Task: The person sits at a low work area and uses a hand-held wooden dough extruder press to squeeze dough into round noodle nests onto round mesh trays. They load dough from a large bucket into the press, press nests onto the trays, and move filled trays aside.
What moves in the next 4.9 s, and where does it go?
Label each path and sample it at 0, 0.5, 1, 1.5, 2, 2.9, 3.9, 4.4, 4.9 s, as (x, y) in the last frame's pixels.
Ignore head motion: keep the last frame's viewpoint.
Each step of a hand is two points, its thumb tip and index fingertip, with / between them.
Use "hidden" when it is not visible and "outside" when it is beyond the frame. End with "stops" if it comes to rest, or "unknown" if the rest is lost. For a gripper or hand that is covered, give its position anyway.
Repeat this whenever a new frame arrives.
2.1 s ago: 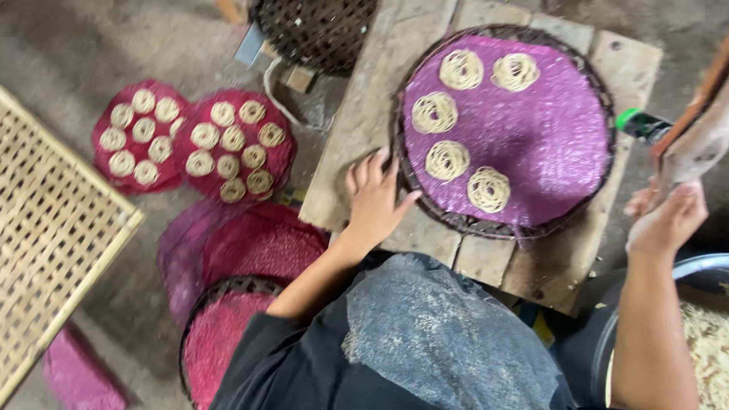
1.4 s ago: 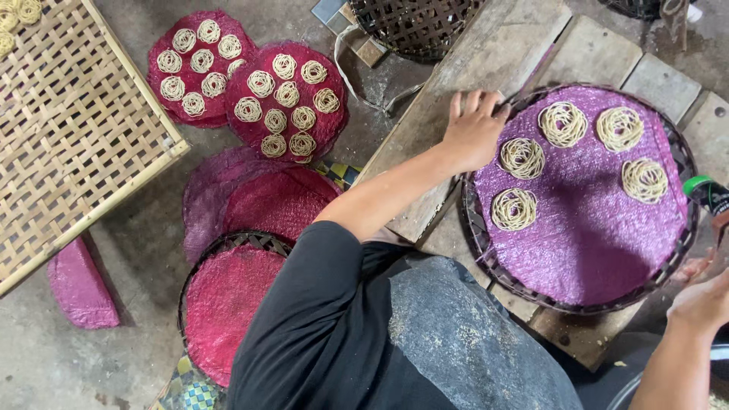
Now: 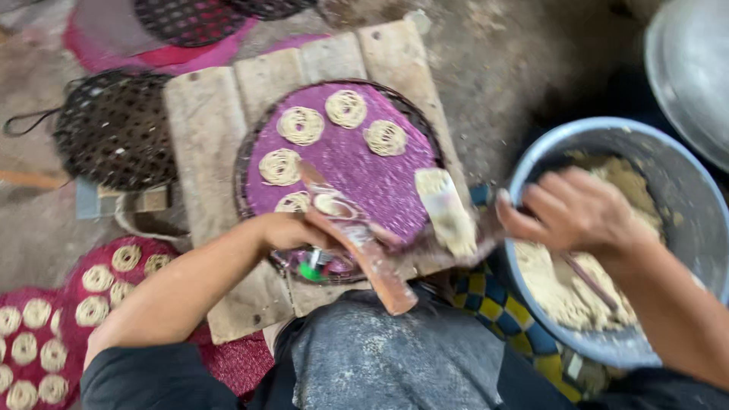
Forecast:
wooden dough extruder press: (364, 233) (417, 188) (461, 186) (466, 184) (555, 187) (570, 179) (584, 175) (552, 175) (545, 158)
long wooden dough spatula: (590, 282) (550, 257) (585, 263) (526, 306) (649, 284) (668, 239) (651, 256) (685, 249) (704, 271)
left hand: (330, 249)/(362, 243) (418, 218)/(423, 219) (462, 214)/(464, 215) (462, 216)/(462, 213) (567, 205)/(596, 161) (573, 211)/(604, 174) (588, 188)/(616, 120) (554, 208)/(586, 161) (548, 188)/(548, 156)
right hand: (504, 201)/(493, 193) (580, 285)/(587, 275) (592, 283)/(590, 270) (536, 313)/(530, 305) (667, 296)/(649, 296) (676, 252)/(668, 243) (656, 247)/(647, 244) (726, 273)/(718, 257) outside

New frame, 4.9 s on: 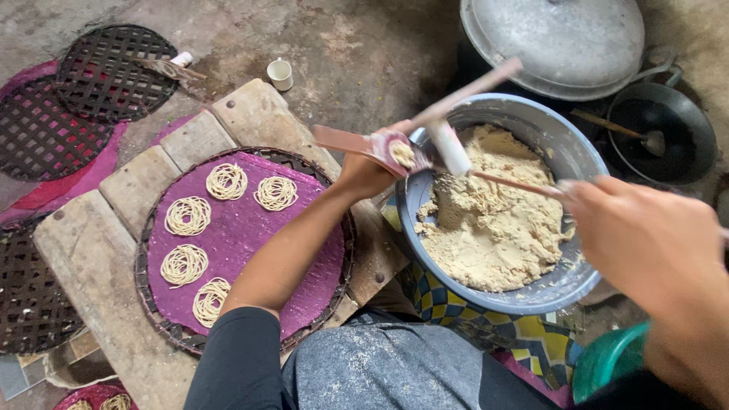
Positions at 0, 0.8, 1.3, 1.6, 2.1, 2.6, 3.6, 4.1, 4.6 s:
wooden dough extruder press: (408, 148) (307, 212) (253, 270) (190, 235) (208, 184) (203, 181) (221, 154) (262, 147) (316, 140)
round woven tray with purple mesh liner: (245, 251) (245, 251) (245, 251) (245, 251) (245, 251) (245, 251) (245, 251) (245, 251) (244, 232)
long wooden dough spatula: (552, 194) (419, 221) stops
left hand: (421, 172)/(411, 145) (315, 227)/(306, 207) (294, 288)/(290, 269) (88, 323)/(80, 206) (64, 195)/(78, 187) (67, 187)/(89, 179) (183, 198)/(191, 184) (207, 234)/(199, 206) (202, 325)/(159, 325)
right hand: (572, 204)/(577, 196) (371, 191)/(376, 150) (263, 276)/(234, 223) (274, 201)/(288, 242) (264, 165)/(293, 170) (239, 168)/(285, 183) (252, 154)/(260, 157) (301, 159)/(279, 168) (335, 189)/(324, 175)

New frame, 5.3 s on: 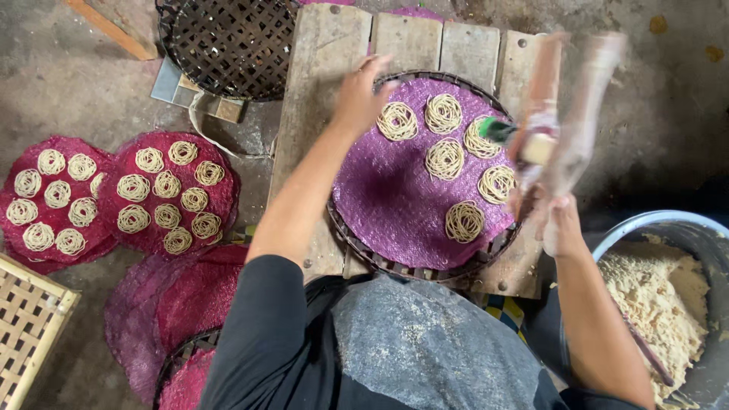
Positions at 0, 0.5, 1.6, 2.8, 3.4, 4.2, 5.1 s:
wooden dough extruder press: (544, 139) (410, 113) (390, 98) (435, 146) (424, 143) (449, 125) (447, 208)
left hand: (398, 85)/(392, 57) (299, 42)/(324, 50) (274, 32)/(306, 36) (331, 72)/(361, 95) (317, 75)/(350, 95) (392, 122)/(408, 138) (347, 131)/(371, 157)
right hand: (560, 203)/(517, 184) (454, 122)/(452, 161) (426, 109)/(443, 138) (470, 159)/(477, 185) (455, 155)/(455, 171) (477, 142)/(481, 153) (478, 221)/(479, 230)

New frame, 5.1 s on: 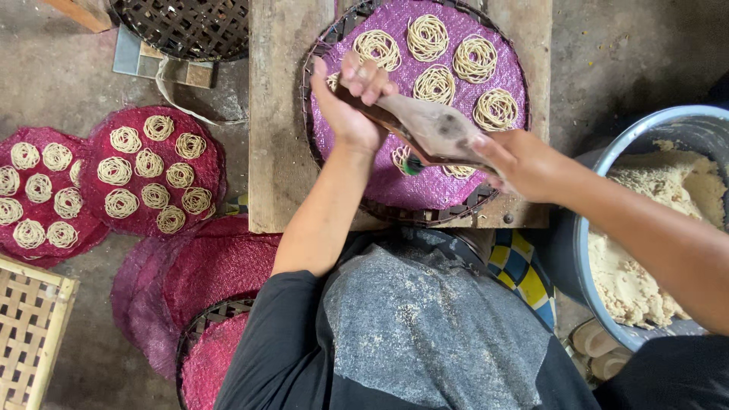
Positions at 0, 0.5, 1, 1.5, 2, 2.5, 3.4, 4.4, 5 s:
wooden dough extruder press: (439, 131) (448, 127) (465, 113) (519, 100) (580, 79) (442, 161) (585, 197) (663, 208) (663, 206)
round woven tray with purple mesh liner: (417, 108) (417, 108) (417, 108) (417, 108) (412, 112) (422, 92) stops
long wooden dough spatula: (635, 232) (635, 232) (635, 232) (635, 232) (635, 232) (635, 232) (635, 232) (646, 307) (594, 320)
left hand: (319, 58)/(349, 83) (332, 63)/(357, 83) (391, 92)/(420, 109) (403, 165)/(409, 138) (370, 216)/(369, 207) (433, 175)/(438, 142) (547, 177)/(549, 172) (661, 228)/(689, 196) (658, 219)/(684, 190)
right hand: (473, 140)/(475, 154) (485, 133)/(490, 159) (503, 124)/(502, 140) (562, 131)/(518, 148) (600, 125)/(537, 138) (477, 213)/(491, 181) (671, 315)/(678, 300) (619, 295)/(619, 288) (592, 327)/(585, 320)

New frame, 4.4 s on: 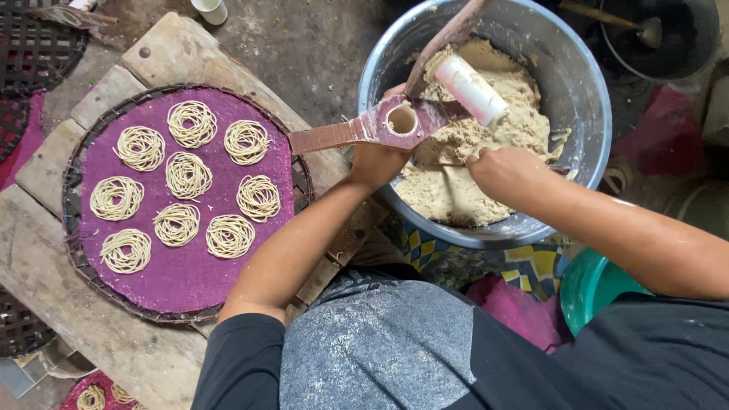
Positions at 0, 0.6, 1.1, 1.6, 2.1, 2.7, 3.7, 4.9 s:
wooden dough extruder press: (412, 114) (413, 110) (418, 125) (405, 114) (396, 97) (391, 85) (349, 2) (141, 236)
long wooden dough spatula: (501, 166) (470, 224) (545, 112) (566, 114) (578, 90) (569, 87) (485, 128) (407, 196)
left hand: (427, 128)/(416, 89) (420, 122)/(411, 87) (424, 154)/(422, 101) (424, 136)/(422, 75) (421, 128)/(418, 81) (404, 103)/(392, 42) (364, 46)/(341, 10) (184, 271)/(162, 236)
right hand: (483, 171)/(480, 164) (478, 223)/(474, 219) (492, 132)/(489, 133) (486, 133)/(489, 113) (513, 109)/(501, 87) (509, 89)/(520, 82) (478, 128)/(475, 113) (172, 225)/(179, 209)

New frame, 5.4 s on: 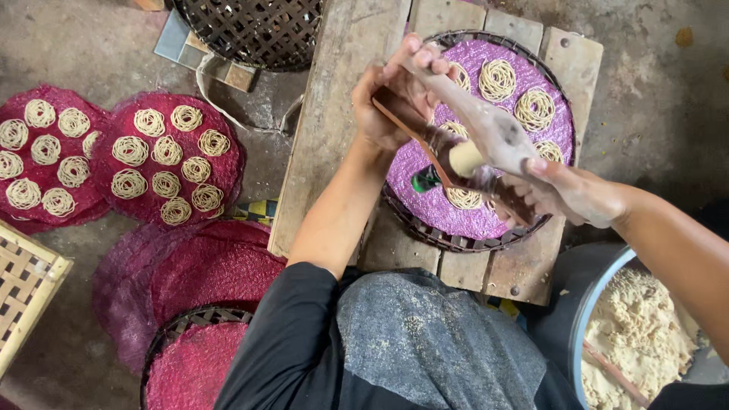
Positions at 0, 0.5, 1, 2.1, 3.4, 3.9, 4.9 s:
wooden dough extruder press: (473, 148) (463, 137) (469, 130) (510, 153) (596, 188) (520, 150) (656, 262)
round red mesh sheet: (216, 277) (216, 277) (216, 277) (216, 277) (216, 277) (210, 277) (488, 136)
left hand: (369, 67)/(409, 54) (371, 54)/(388, 56) (376, 44)/(398, 44) (400, 132)/(419, 115) (225, 122)/(225, 112) (236, 261)/(197, 264) (510, 117)/(511, 114)
right hand: (531, 160)/(499, 177) (502, 152)/(502, 199) (511, 146)/(515, 192) (573, 198)/(521, 193) (620, 244)/(550, 219) (550, 208)/(497, 167) (638, 330)/(584, 248)

